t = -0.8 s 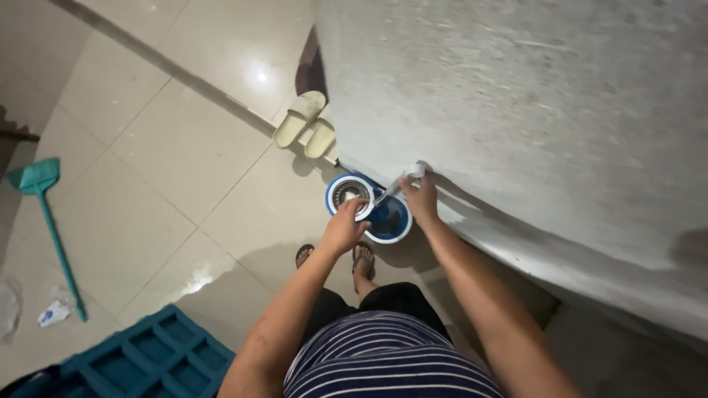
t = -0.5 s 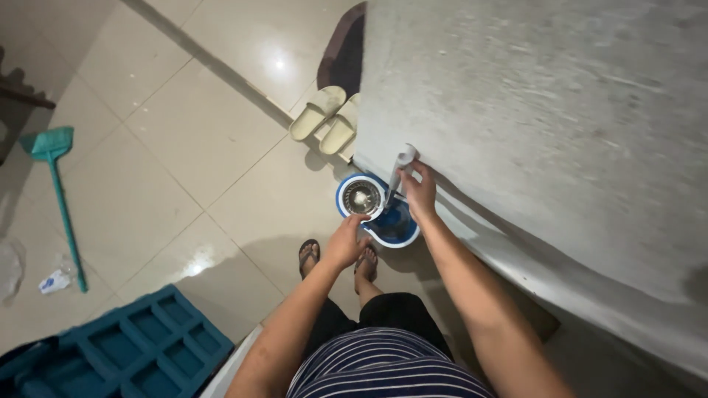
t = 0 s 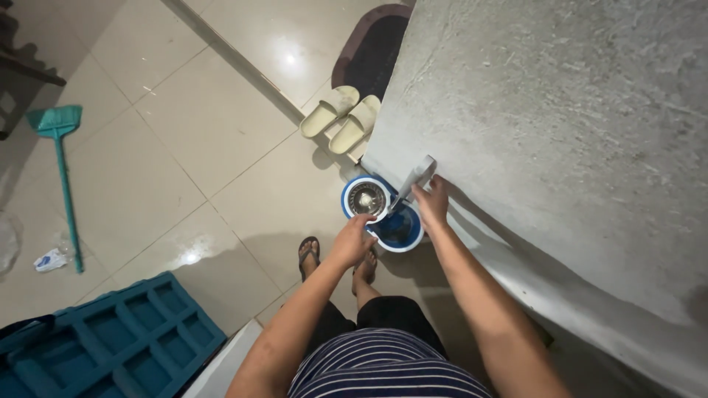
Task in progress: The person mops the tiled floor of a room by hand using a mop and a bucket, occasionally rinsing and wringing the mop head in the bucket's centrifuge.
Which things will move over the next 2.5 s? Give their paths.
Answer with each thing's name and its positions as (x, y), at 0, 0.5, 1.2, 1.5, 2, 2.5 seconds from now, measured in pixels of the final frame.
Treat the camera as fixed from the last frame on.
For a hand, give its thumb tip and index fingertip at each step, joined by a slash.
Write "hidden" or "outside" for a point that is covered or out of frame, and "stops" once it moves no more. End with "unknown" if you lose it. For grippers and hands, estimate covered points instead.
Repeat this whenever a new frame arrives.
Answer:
left hand: (374, 240)/(373, 218) (376, 234)/(374, 210) (213, 233)/(194, 211) (151, 219)/(129, 203) (65, 196)/(37, 194) (32, 240)/(7, 248)
right hand: (413, 186)/(432, 175) (408, 196)/(420, 189) (269, 164)/(267, 154) (186, 156)/(187, 150) (56, 108)/(64, 111) outside

